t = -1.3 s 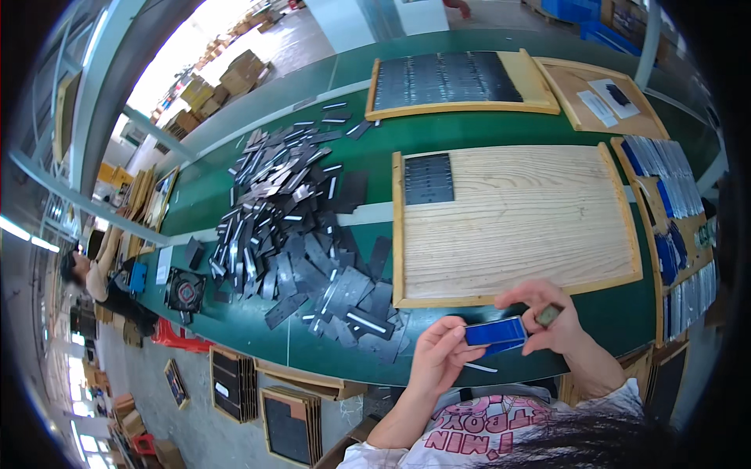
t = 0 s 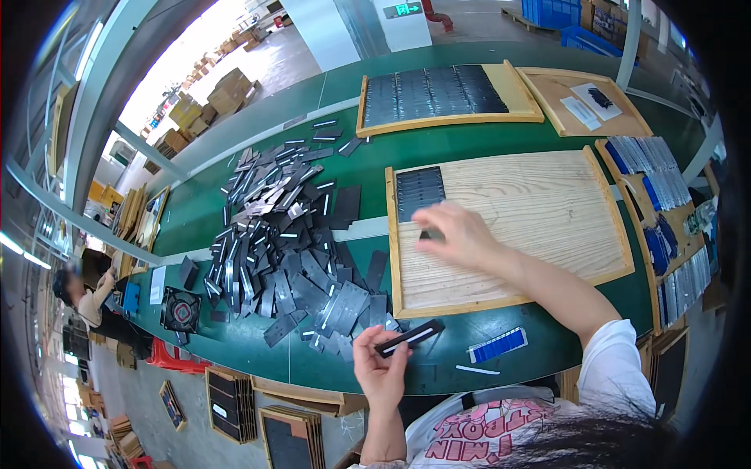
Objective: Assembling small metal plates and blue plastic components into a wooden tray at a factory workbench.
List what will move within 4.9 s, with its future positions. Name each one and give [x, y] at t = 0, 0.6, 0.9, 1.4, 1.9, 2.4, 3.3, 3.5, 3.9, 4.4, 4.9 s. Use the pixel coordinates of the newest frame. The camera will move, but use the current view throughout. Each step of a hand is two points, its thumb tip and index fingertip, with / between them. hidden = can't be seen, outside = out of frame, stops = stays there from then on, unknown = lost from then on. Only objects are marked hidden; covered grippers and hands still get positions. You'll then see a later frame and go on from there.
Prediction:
black plate with blue cell attached: [429, 233] [423, 215] stops
black plate with white stripe: [410, 338] [489, 348] [458, 330] [447, 326] [445, 325] [469, 325] [480, 333] stops
thin blue rectangular cell: [498, 345] [496, 346] [496, 347] [495, 348] [495, 350] [499, 342] [489, 333] stops
small olive-green block: hidden [498, 323] [512, 364] [517, 346] [519, 349] [536, 336] [525, 332] [524, 332] [518, 334] stops
left hand: [405, 346]/[378, 326] [476, 361]/[470, 326] [456, 341]/[443, 311] [446, 338]/[428, 314] [446, 340]/[428, 316] [468, 344]/[452, 320] [479, 348]/[465, 321] [481, 348]/[467, 322] unknown
right hand: [423, 247]/[418, 220] [482, 340]/[492, 319] [494, 388]/[502, 367] [506, 353]/[502, 340] [507, 354]/[502, 341] [506, 355]/[508, 333] [503, 338]/[503, 318] [504, 339]/[502, 319] [497, 340]/[495, 320] [497, 342]/[495, 319] [503, 337]/[495, 319]

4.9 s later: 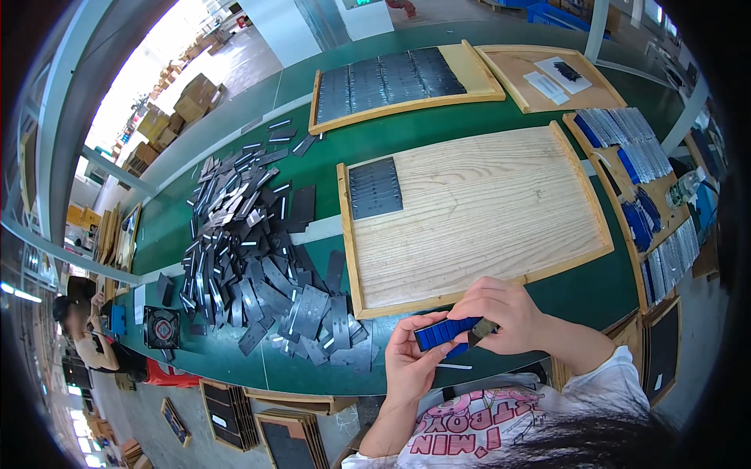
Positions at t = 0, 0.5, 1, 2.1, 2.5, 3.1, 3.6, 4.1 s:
black plate with white stripe: [445, 331] [441, 323] [440, 323] [447, 323] [449, 325] [392, 230] [375, 214] [372, 218]
black plate with white stripe: hidden hidden hidden hidden hidden hidden [332, 337] [411, 339]
small olive-green block: [482, 328] [493, 306] [487, 306] [503, 282] [515, 290] hidden hidden hidden
left hand: [449, 346]/[428, 321] [436, 335]/[413, 314] [437, 332]/[412, 315] [422, 332]/[409, 317] [416, 332]/[419, 323] [346, 328]/[326, 314] [324, 344]/[310, 319] [407, 349]/[383, 308]
right hand: [469, 332]/[456, 316] [468, 326]/[466, 287] [464, 324]/[462, 292] [475, 301]/[473, 276] [481, 320]/[474, 283] [406, 241]/[393, 217] [382, 220]/[374, 200] [397, 320]/[401, 298]

